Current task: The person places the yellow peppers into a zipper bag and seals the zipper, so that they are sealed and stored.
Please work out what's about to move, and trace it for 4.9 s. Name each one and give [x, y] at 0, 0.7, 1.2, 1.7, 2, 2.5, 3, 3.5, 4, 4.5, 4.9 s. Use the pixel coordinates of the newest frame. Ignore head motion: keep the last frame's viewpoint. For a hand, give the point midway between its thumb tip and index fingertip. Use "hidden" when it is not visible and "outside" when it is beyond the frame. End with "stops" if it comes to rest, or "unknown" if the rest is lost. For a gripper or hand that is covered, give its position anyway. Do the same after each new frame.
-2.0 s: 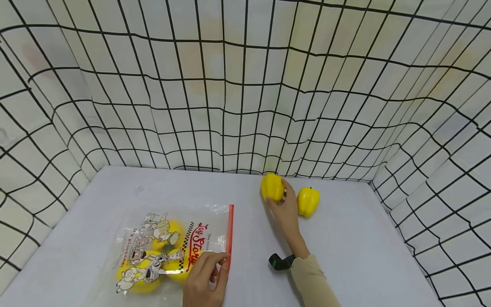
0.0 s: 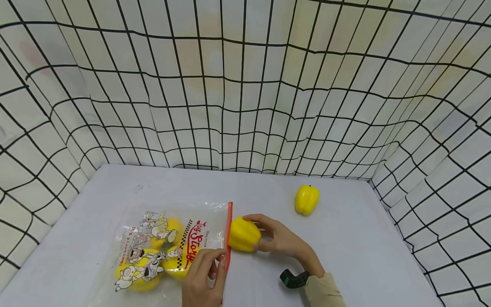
yellow bell pepper: [244, 235] [233, 236] [222, 233] [216, 233] [214, 235] [207, 239] [202, 243] [200, 244] [206, 243] stops
right hand: [240, 231] [228, 233] [222, 230] [219, 236] [217, 237] [213, 242] [210, 245] [210, 245] [228, 227] [245, 212] [259, 200]

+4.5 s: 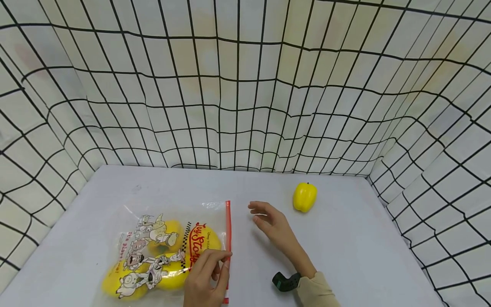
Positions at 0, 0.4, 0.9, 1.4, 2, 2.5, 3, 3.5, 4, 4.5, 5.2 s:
yellow bell pepper: [305, 197] [305, 197] [305, 197] [305, 197] [305, 196] [304, 196] [301, 195] [286, 197] [274, 203] [259, 213] [242, 234]
right hand: [243, 211] [257, 198] [270, 193] [290, 189] [296, 194] [296, 195] [294, 195] [281, 196] [270, 201] [255, 210] [237, 227]

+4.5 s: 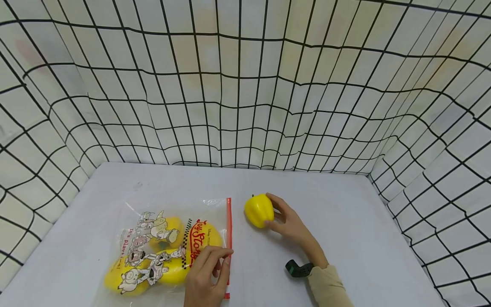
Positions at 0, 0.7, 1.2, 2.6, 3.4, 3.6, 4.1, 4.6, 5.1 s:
yellow bell pepper: [259, 211] [243, 231] [242, 245] [217, 238] [218, 231] [218, 224] [211, 232] stops
left hand: [223, 255] [223, 253] [223, 253] [227, 256] [222, 255] [225, 257] [226, 254] [223, 257] [193, 256]
right hand: [255, 208] [238, 225] [236, 236] [214, 237] [219, 226] [220, 223] [215, 237] [218, 240] [225, 245]

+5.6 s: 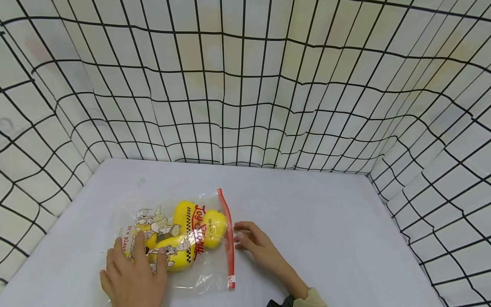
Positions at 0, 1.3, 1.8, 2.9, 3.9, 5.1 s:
yellow bell pepper: [188, 217] [214, 208] [212, 208] [203, 212] stops
yellow bell pepper: [213, 229] [237, 222] [235, 223] [231, 229] stops
clear Toy Story zipper bag with peppers: [173, 240] [199, 234] [197, 233] stops
left hand: [144, 241] [178, 227] [168, 224] [229, 275] [229, 273] [235, 279]
right hand: [226, 230] [238, 225] [239, 227] [243, 238] [242, 267] [237, 277]

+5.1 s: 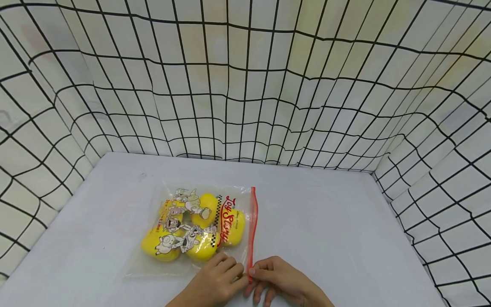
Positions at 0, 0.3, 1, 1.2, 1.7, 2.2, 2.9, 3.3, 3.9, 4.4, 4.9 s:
clear Toy Story zipper bag with peppers: [197, 231] [197, 231] [197, 232] [197, 231] [198, 233] [199, 233] [199, 233] [200, 233] [201, 234] [203, 236] [208, 238]
left hand: [238, 278] [241, 284] [242, 287] [240, 285] [241, 287] [243, 291] [243, 295] [244, 296] stops
right hand: [239, 276] [239, 274] [240, 261] [240, 257] [240, 245] [239, 236] [239, 223] [240, 219] [243, 211] [246, 205] [252, 200]

